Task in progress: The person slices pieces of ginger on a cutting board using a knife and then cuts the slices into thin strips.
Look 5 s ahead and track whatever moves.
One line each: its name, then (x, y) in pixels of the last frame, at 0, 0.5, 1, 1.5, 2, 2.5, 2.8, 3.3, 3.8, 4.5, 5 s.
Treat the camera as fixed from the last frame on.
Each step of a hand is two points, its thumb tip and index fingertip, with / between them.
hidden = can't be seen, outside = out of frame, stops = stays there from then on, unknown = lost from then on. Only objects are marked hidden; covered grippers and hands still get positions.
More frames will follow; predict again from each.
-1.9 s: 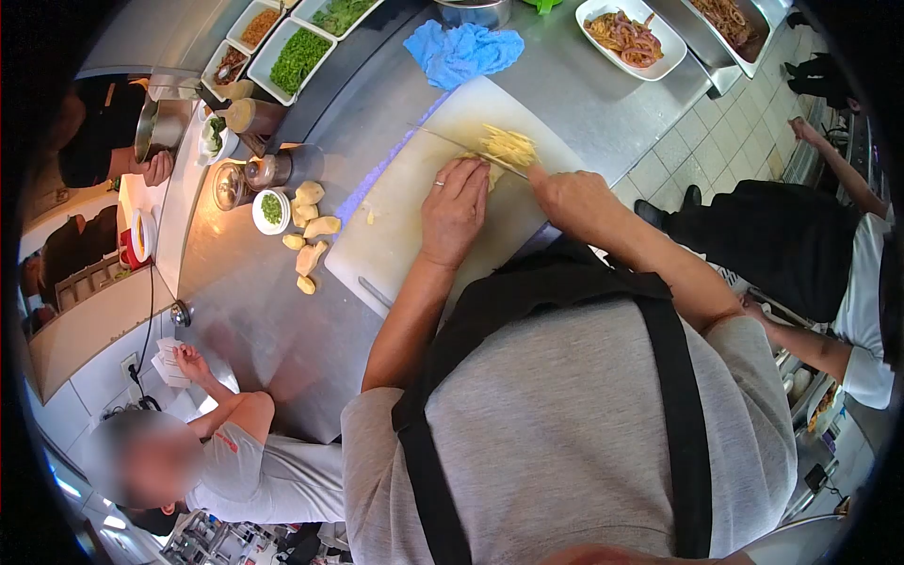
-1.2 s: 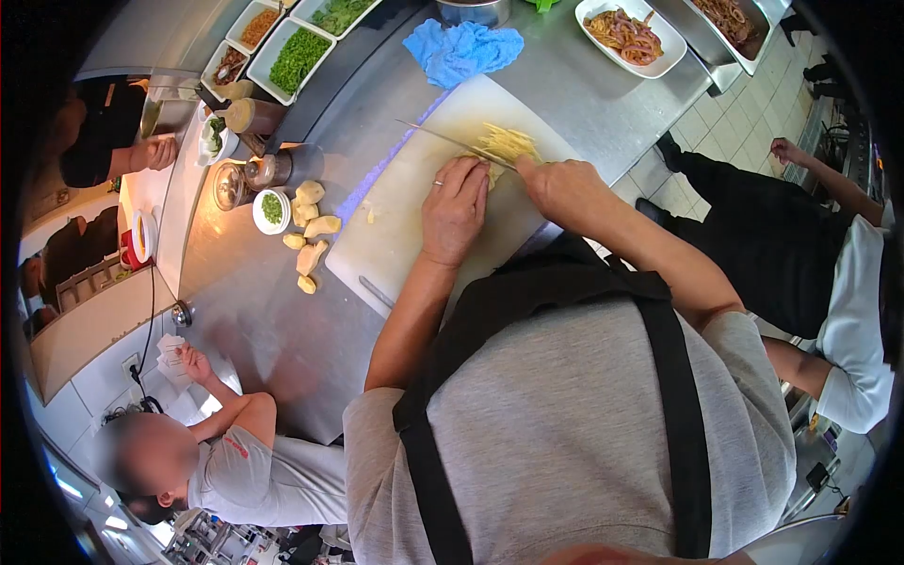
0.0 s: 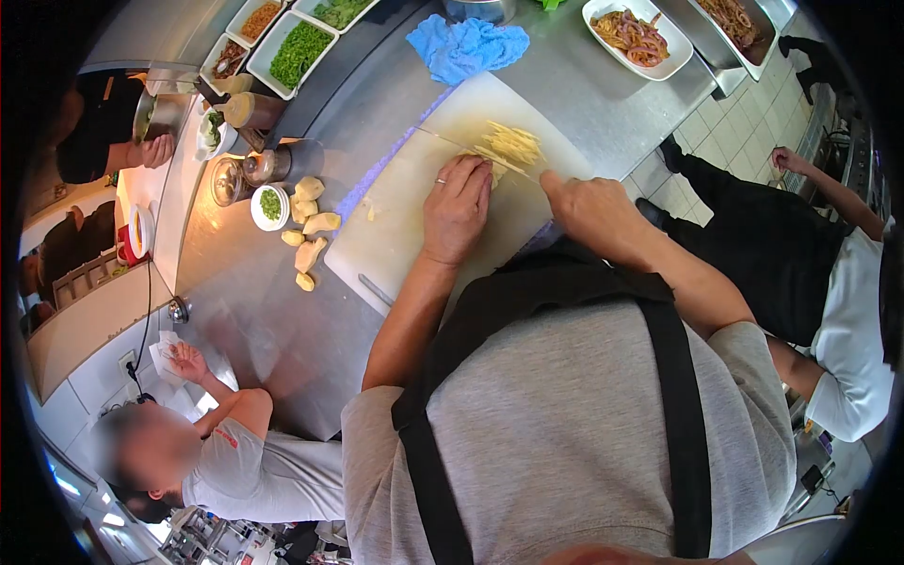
chef's knife: (501, 162) (500, 162) (495, 161) (493, 158) (474, 148) (504, 166) (488, 155) (487, 155) (485, 155) (493, 164) (490, 161)
right hand: (560, 197)/(557, 189) (561, 199)/(559, 191) (553, 194)/(552, 186) (548, 190)/(547, 183) (523, 173)/(522, 166) (563, 202)/(561, 195) (541, 186)/(540, 177) (540, 187)/(539, 179) (536, 186)/(535, 178) (547, 193)/(546, 186) (543, 194)/(541, 185)

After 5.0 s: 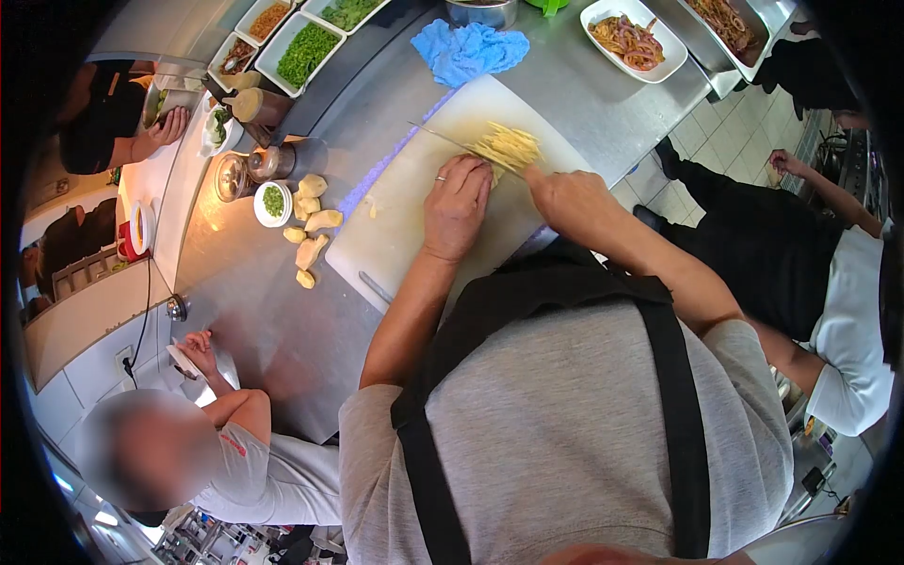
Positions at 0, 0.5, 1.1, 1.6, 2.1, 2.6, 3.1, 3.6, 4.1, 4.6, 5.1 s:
chef's knife: (492, 160) (487, 157) (497, 165) (491, 162) (487, 158) (481, 155) (527, 147) (523, 157) (528, 181) (521, 174) (517, 180)
stack of ginger slices: (496, 175) (497, 174) (496, 175) (496, 176) (496, 176) (496, 176) (493, 179) (507, 185) (484, 191) (492, 183) (489, 179)
right hand: (543, 191)/(541, 183) (535, 187)/(537, 180) (549, 196)/(548, 189) (540, 189)/(541, 182) (536, 187)/(537, 180) (526, 183)/(528, 176) (558, 186)/(559, 165) (562, 201)/(559, 164) (563, 213)/(560, 185) (563, 216)/(574, 204) (570, 225)/(581, 217)

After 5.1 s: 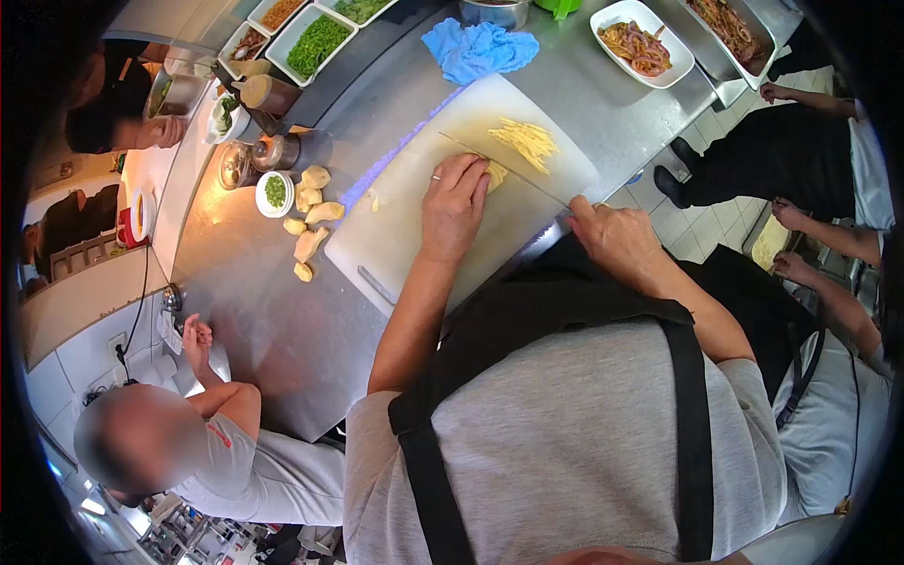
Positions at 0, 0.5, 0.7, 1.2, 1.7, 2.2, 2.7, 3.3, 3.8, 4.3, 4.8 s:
chef's knife: (523, 178) (510, 172) (502, 168) (501, 166) (496, 165) (487, 161) (487, 160) (483, 160) (492, 165) (483, 163) (489, 166)
right hand: (575, 224)/(585, 216) (559, 212)/(567, 204) (552, 209)/(559, 202) (548, 206)/(556, 201) (545, 199)/(551, 195) (541, 197)/(543, 192) (540, 193)/(544, 188) (525, 198)/(537, 188) stops

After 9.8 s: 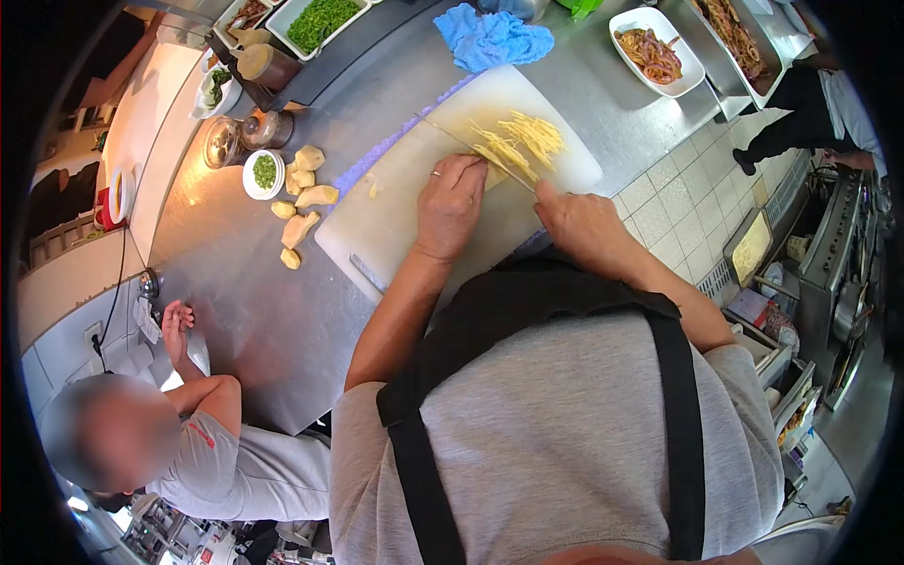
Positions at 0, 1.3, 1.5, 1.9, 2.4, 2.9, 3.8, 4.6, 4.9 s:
chef's knife: (499, 165) (499, 168) (493, 163) (500, 170) (497, 169) (496, 169) (500, 172) (552, 146) (538, 161)
left hand: (483, 172)/(484, 168) (481, 174)/(482, 169) (481, 173)/(483, 169) (481, 174)/(481, 170) (480, 173)/(480, 170) (481, 173)/(481, 171) (481, 174)/(481, 170) (477, 162)/(474, 158) (494, 146)/(493, 147)
right hand: (538, 209)/(550, 199) (538, 208)/(550, 199) (531, 205)/(542, 195) (540, 213)/(552, 204) (536, 212)/(549, 202) (534, 211)/(547, 202) (537, 214)/(552, 204) (578, 196)/(586, 183) (582, 208)/(577, 172)

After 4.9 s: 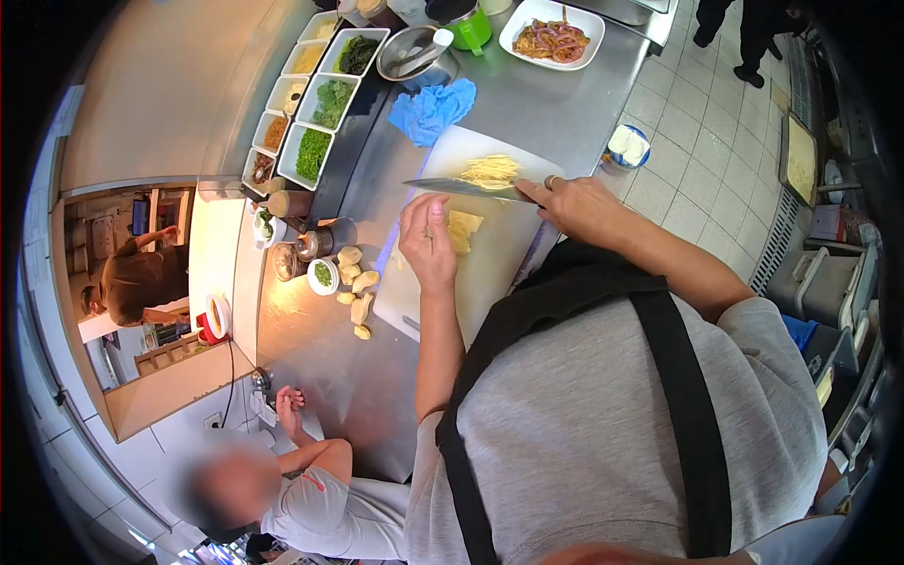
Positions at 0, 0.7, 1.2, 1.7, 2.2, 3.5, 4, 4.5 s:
chef's knife: (489, 192) (500, 196) (485, 201) (491, 238) (486, 238) (494, 262) (492, 228) (514, 216)
left hand: (437, 202)/(445, 200) (496, 192)/(499, 191) (442, 252)/(438, 243) (458, 256)/(449, 245) (454, 263)/(448, 257) (452, 273)/(447, 270) (449, 275)/(441, 269) (478, 233)/(456, 214)
right hand: (545, 210)/(526, 183) (536, 213)/(521, 186) (550, 231)/(517, 210) (541, 264)/(513, 245) (539, 278)/(510, 257) (552, 284)/(515, 271) (545, 271)/(527, 239) (562, 245)/(553, 224)

